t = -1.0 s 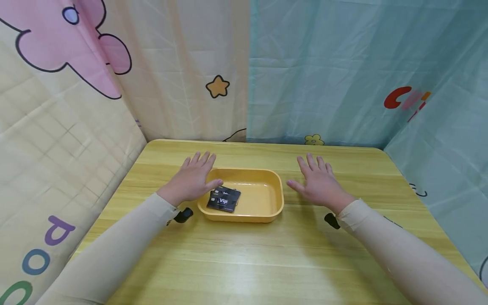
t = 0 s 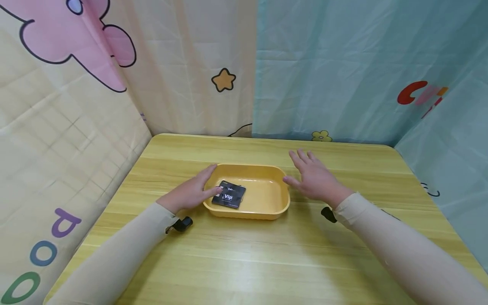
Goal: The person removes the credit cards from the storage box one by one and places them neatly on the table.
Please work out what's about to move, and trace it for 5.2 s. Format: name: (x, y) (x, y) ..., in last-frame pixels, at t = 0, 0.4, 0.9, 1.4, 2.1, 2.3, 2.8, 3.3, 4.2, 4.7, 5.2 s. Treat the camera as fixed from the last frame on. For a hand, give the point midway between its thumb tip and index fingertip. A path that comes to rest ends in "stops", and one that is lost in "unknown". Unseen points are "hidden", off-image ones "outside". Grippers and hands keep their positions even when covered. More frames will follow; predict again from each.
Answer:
black VIP card: (227, 198) (227, 198) (227, 198) (227, 198) (227, 198) (228, 199) (228, 199) (226, 198) (226, 196) (229, 187) (241, 175)
right hand: (286, 165) (272, 169) (249, 174) (237, 176) (229, 194) (229, 197) (231, 202) (231, 198) (232, 191) (234, 184) (248, 172)

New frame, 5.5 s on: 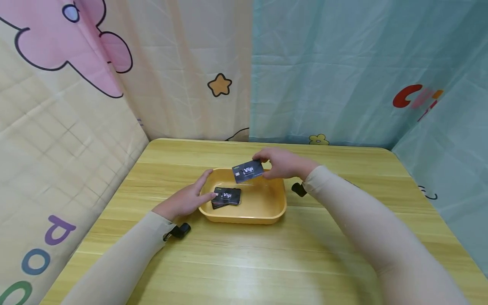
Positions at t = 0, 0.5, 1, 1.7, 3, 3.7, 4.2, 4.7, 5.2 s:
black VIP card: (248, 171) (266, 163) (280, 160) (293, 166) (298, 174) stops
right hand: (256, 169) (274, 162) (289, 160) (301, 165) (305, 175) stops

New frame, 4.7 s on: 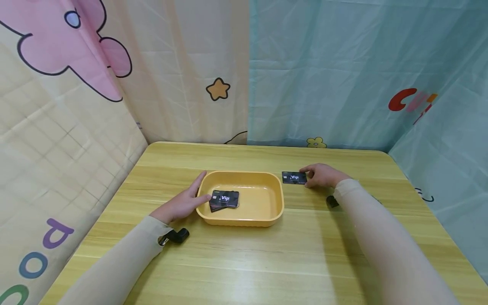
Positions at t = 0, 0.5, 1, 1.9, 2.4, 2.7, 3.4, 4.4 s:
right hand: (302, 179) (302, 179) (302, 179) (281, 154) (261, 158) (253, 161) (234, 174) (224, 195)

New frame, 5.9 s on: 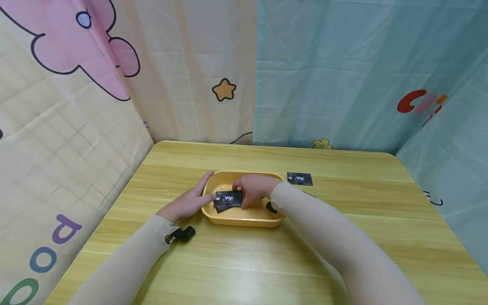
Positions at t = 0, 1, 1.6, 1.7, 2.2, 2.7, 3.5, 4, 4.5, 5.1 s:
black VIP card: (229, 199) (227, 199) (226, 198) (226, 198) (226, 197) (225, 195) (230, 187) (237, 179) (252, 168) (281, 162)
right hand: (235, 202) (233, 200) (232, 199) (232, 199) (233, 197) (233, 194) (237, 186) (245, 177) (262, 167) (290, 162)

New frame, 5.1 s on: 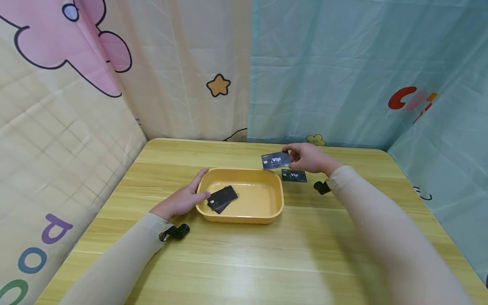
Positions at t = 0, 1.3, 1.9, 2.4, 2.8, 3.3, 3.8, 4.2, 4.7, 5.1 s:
black VIP card: (276, 160) (321, 169) (321, 175) stops
right hand: (285, 159) (330, 170) (330, 175) (328, 179) stops

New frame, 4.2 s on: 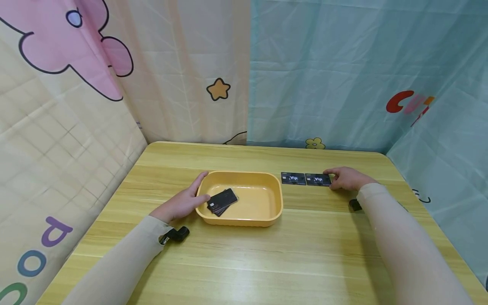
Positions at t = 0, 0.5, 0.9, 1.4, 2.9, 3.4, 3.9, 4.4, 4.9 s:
right hand: (326, 182) (326, 182) (326, 182) (326, 182) (321, 167) (299, 160) (275, 164) (257, 172) (242, 179)

